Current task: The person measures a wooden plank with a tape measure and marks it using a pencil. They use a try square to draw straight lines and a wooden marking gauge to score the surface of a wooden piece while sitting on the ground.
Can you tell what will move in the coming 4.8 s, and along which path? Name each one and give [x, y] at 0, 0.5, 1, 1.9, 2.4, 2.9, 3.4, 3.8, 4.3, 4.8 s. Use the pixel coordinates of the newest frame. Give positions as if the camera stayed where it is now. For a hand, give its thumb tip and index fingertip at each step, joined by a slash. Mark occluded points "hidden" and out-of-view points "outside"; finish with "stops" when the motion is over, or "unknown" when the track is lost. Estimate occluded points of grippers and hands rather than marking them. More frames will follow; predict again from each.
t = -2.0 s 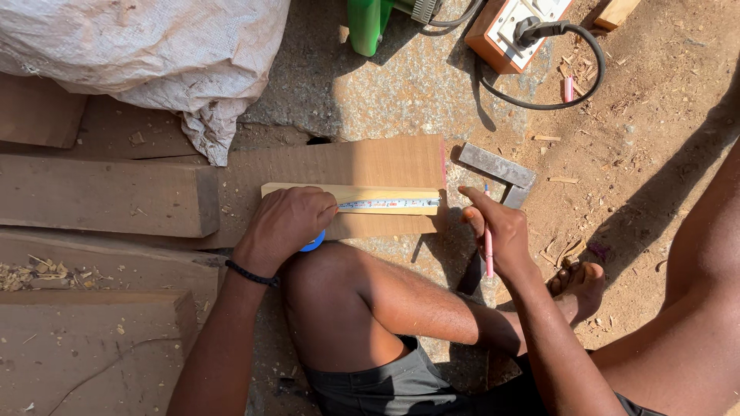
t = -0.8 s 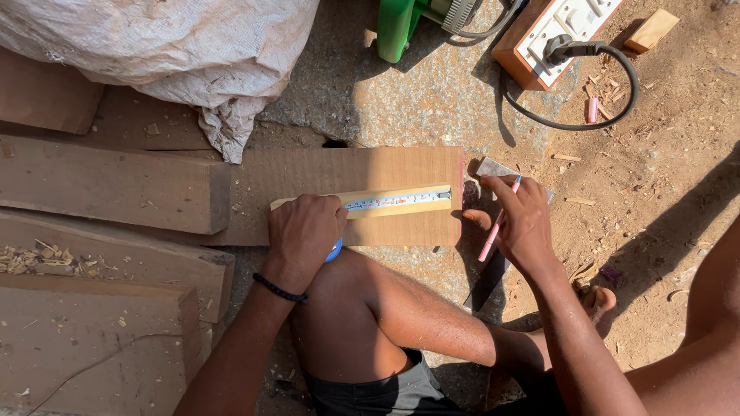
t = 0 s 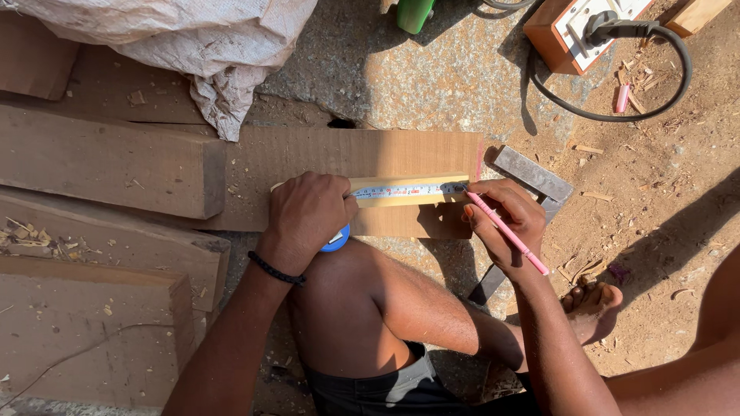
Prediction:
blue tape measure: [336, 238] [344, 245] [346, 247] [346, 249] [347, 248] [345, 245] [423, 258] [543, 232] [710, 196] [710, 196]
pink pen: [506, 232] [509, 217] [508, 213] [508, 209] [509, 209] [513, 209] [733, 300] outside [658, 339] [653, 321]
metal try square: [547, 205] [547, 205] [547, 205] [547, 205] [547, 205] [547, 205] [547, 205] [547, 205] [536, 237] [567, 298]
left hand: [350, 199]/[338, 200] [351, 202]/[342, 203] [352, 204]/[340, 208] [351, 204]/[339, 208] [351, 203]/[340, 207] [351, 202]/[338, 205] [468, 269]/[469, 230] outside [529, 199]/[544, 172] [520, 261]/[549, 238]
right hand: [471, 207]/[473, 190] [456, 203]/[455, 193] [456, 201]/[455, 197] [457, 202]/[456, 202] [456, 201]/[458, 203] [460, 201]/[461, 199] [714, 260]/[700, 231] outside [664, 304]/[647, 282] [657, 297]/[628, 274]

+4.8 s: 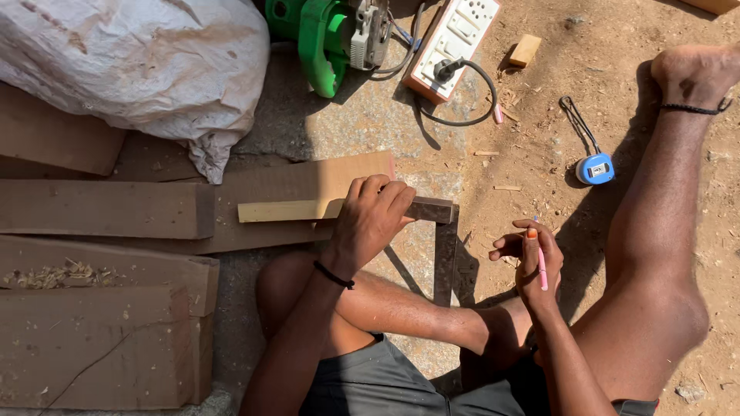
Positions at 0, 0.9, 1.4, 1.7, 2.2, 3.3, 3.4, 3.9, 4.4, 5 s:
pink pen: [540, 257] [388, 187] [394, 180] [392, 179] [392, 182] [402, 181] [401, 180] [414, 182] stops
metal try square: [445, 240] [349, 201] [363, 207] [362, 201] [363, 201] [367, 199] [367, 199] [375, 192] [376, 196] [378, 198]
pale yellow wooden strip: [309, 209] [312, 200] [322, 199] [322, 195] [321, 192] [324, 187] [323, 186] [329, 181] stops
left hand: [404, 221]/[406, 191] [307, 186]/[309, 154] [320, 187]/[324, 165] [332, 210]/[329, 164] [335, 205]/[337, 161] [337, 201]/[346, 156] [339, 200]/[348, 157] [344, 194]/[355, 154] stops
right hand: [529, 232]/[514, 226] [369, 199]/[365, 173] [378, 190]/[368, 164] [377, 185]/[369, 159] [376, 193]/[373, 163] [366, 194]/[389, 167] [365, 192]/[388, 165] [387, 188]/[393, 157] stops

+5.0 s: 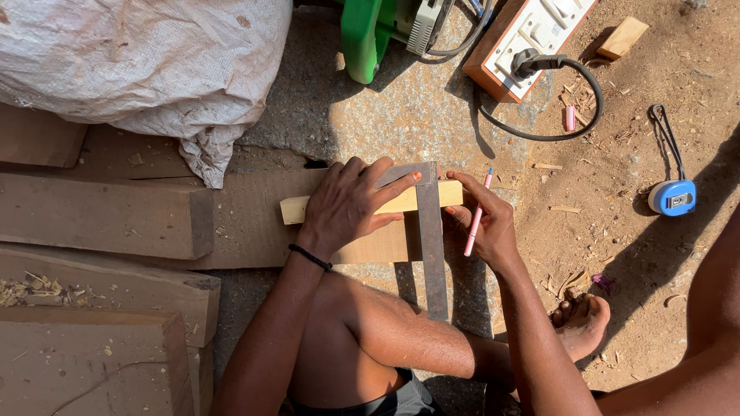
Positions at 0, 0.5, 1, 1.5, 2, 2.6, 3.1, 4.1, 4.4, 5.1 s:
pink pen: [479, 213] [477, 208] [480, 208] [479, 210] [480, 208] [523, 223] [476, 222] [479, 237] [503, 260] [553, 265]
metal try square: [430, 220] [430, 218] [429, 220] [430, 221] [431, 218] [431, 216] [431, 216] [433, 217] [431, 218] [416, 237]
left hand: [392, 219]/[417, 175] [390, 216]/[415, 172] [391, 218]/[411, 170] [393, 217]/[408, 171] [393, 217]/[412, 173] [395, 215]/[412, 172] [396, 217]/[412, 172] [397, 216]/[412, 172] [394, 215]/[408, 171] [392, 212]/[381, 189]
right hand: [446, 209]/[453, 172] [446, 209]/[452, 173] [446, 209]/[451, 174] [446, 209]/[452, 173] [447, 208]/[455, 173] [500, 191]/[483, 190] [453, 201]/[453, 193] [456, 214]/[455, 209] [476, 230]/[479, 222] [536, 234]/[522, 223]

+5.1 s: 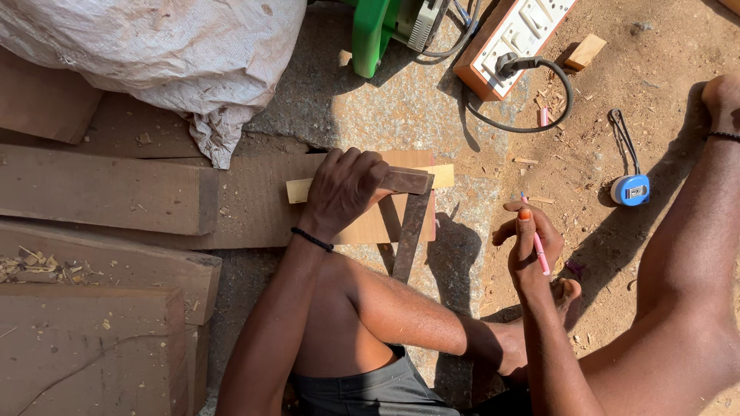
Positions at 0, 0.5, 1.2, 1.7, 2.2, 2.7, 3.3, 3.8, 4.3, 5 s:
pink pen: [536, 238] [384, 190] [472, 193] [395, 193] [532, 209] [490, 186] [466, 177] stops
metal try square: [414, 213] [172, 292] [273, 247] [333, 234] [415, 193] stops
pale yellow wooden strip: [372, 184] [363, 189] [398, 173] [352, 186] [354, 186] [365, 178] [363, 178] stops
left hand: [391, 191]/[384, 164] [185, 234]/[204, 219] [239, 218]/[220, 203] [290, 212]/[260, 181] [377, 171]/[366, 134] [380, 175]/[394, 134] [375, 169]/[403, 144] [380, 170]/[396, 146] stops
right hand: [522, 209]/[508, 203] [385, 211]/[379, 159] [421, 205]/[446, 167] [393, 203]/[382, 188] [503, 195]/[507, 184] [459, 181]/[467, 163] [434, 183]/[441, 155] stops

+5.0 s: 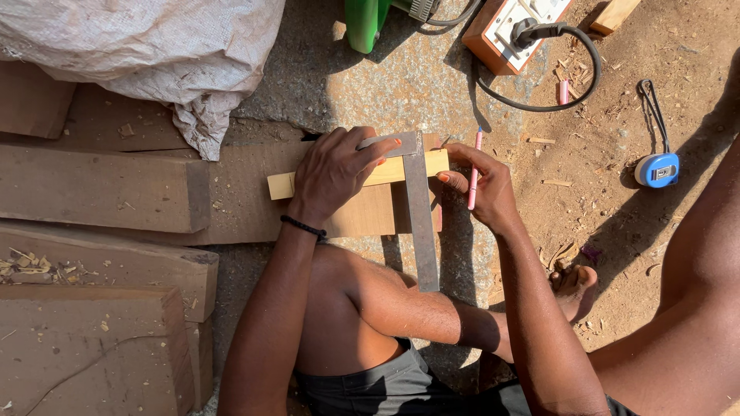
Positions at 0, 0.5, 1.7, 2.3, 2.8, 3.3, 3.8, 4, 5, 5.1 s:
pink pen: [475, 169] [476, 170] [478, 173] [477, 171] [475, 171] [509, 187] [497, 181] [467, 183] [481, 209] [478, 188]
right hand: [441, 177]/[447, 148] [441, 176]/[447, 148] [443, 176]/[446, 150] [442, 177]/[448, 149] [443, 178]/[447, 152] [495, 165]/[498, 135] [482, 157]/[467, 152] [453, 167]/[449, 156] [465, 189]/[465, 182] [465, 173]/[465, 161]

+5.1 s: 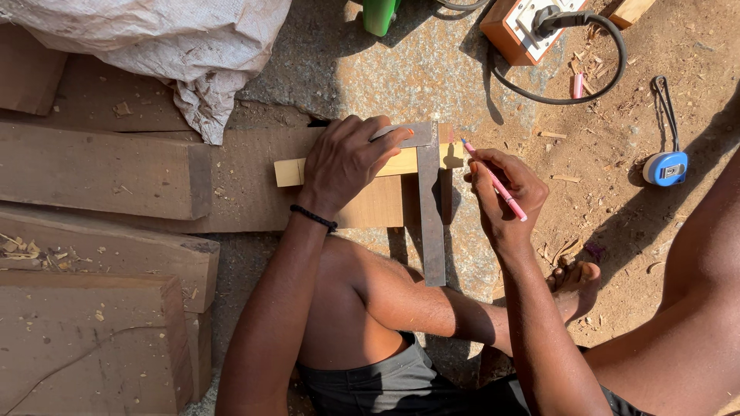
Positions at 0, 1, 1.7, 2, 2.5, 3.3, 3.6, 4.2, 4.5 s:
pink pen: [495, 181] [476, 177] [536, 221] [546, 232] [575, 275] [617, 190] stops
metal try square: [429, 184] [428, 183] [425, 186] [424, 186] [423, 184] [434, 180] [522, 266] [634, 157] [597, 134]
pale yellow wooden strip: [371, 163] [369, 164] [366, 167] [366, 166] [370, 166] [382, 168] [382, 168] [382, 168] [355, 160]
left hand: [393, 154]/[406, 130] [391, 153]/[403, 127] [392, 153]/[403, 128] [389, 153]/[399, 126] [387, 150]/[396, 124] [401, 161]/[390, 134] [487, 236]/[491, 208] [405, 146]/[385, 120] [410, 163]/[384, 126]
right hand: [477, 164]/[477, 152] [460, 164]/[461, 150] [520, 203]/[522, 178] [518, 218]/[528, 196] [547, 248]/[548, 224] [619, 235]/[614, 229] [489, 297]/[490, 268] [607, 165]/[597, 173] [554, 164]/[543, 176]

